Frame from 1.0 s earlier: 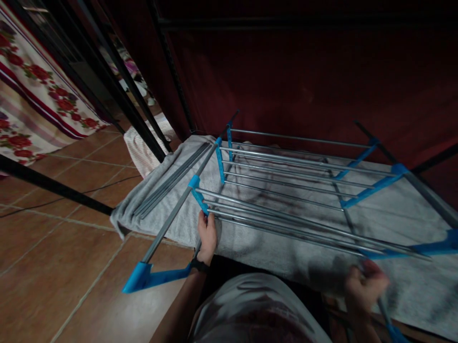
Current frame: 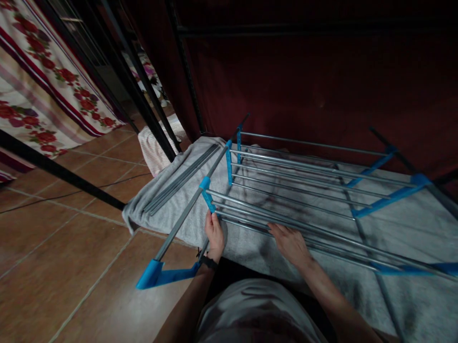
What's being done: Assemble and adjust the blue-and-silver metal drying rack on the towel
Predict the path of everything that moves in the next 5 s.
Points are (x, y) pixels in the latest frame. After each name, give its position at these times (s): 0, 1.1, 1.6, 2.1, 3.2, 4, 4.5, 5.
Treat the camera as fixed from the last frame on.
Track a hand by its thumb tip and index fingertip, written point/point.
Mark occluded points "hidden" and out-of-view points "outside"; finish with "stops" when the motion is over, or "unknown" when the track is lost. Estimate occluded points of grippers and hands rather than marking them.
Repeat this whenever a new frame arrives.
blue-and-silver metal drying rack: (299, 202) (288, 199) (288, 196) (288, 195) (292, 193) stops
left hand: (214, 215)/(217, 210) (238, 234)/(239, 222) (276, 230)/(282, 224) (277, 230)/(283, 225) (287, 225)/(295, 227) (332, 238)/(363, 237) (336, 231)/(365, 230) (438, 258)/outside
right hand: (274, 233)/(267, 227) (347, 274)/(340, 266) (391, 264)/(394, 256) unknown

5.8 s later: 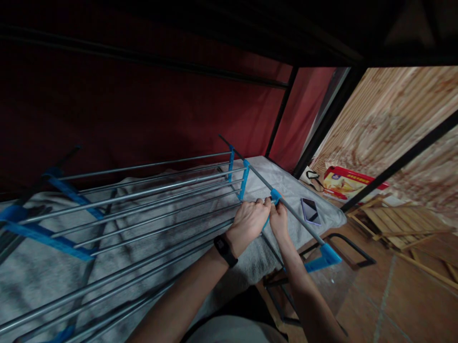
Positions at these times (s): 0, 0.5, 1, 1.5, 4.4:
left hand: (264, 211)/(268, 201) (265, 210)/(268, 203) (264, 210)/(268, 204) (270, 231)/(279, 221) unknown
right hand: (271, 203)/(269, 198) (270, 203)/(267, 197) (270, 203)/(267, 198) (272, 211)/(274, 202) (241, 201)/(241, 200)

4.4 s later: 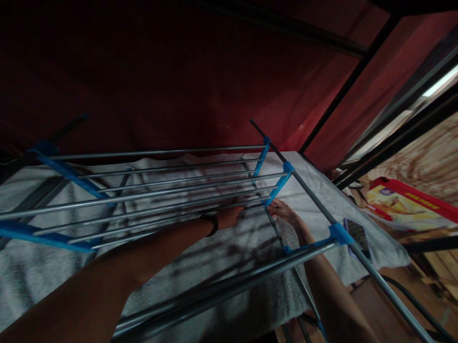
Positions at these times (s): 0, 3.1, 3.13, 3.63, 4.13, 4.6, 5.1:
blue-and-silver metal drying rack: (197, 214) (200, 229) (200, 229) (200, 229) (196, 229) (198, 226) (209, 218)
right hand: (267, 209)/(267, 207) (291, 221)/(289, 217) (293, 223)/(291, 218) unknown

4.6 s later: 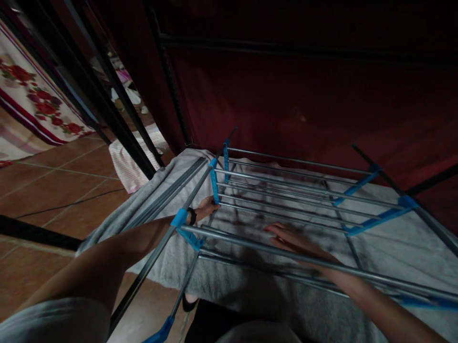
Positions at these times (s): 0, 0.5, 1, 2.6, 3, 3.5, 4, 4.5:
blue-and-silver metal drying rack: (292, 215) (290, 215) (289, 216) (298, 229) (292, 223) stops
right hand: (273, 241)/(263, 235) (266, 216)/(260, 216) (265, 217)/(262, 218) (264, 294)/(249, 282) (255, 274)/(248, 264) (253, 271)/(242, 265) (262, 264)/(247, 253) (259, 267)/(241, 250)

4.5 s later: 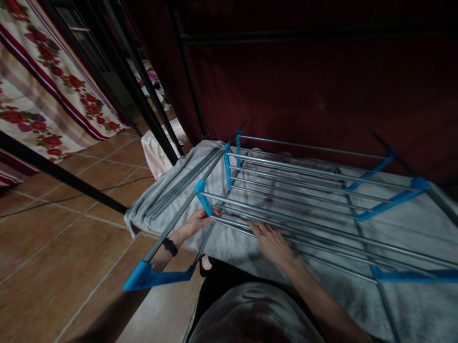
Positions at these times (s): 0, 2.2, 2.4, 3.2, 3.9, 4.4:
right hand: (263, 237)/(248, 224) (250, 238)/(246, 232) (251, 233)/(248, 229) stops

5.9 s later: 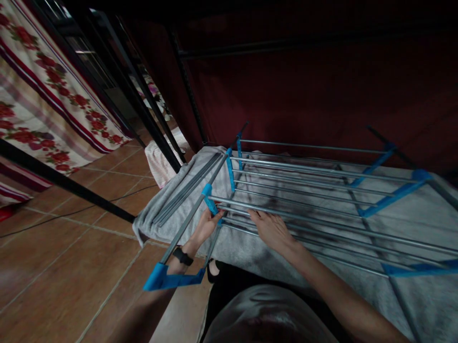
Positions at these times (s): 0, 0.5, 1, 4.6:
right hand: (261, 221)/(248, 212) (248, 219)/(247, 216) (217, 212)/(217, 209) (355, 268)/(352, 263)

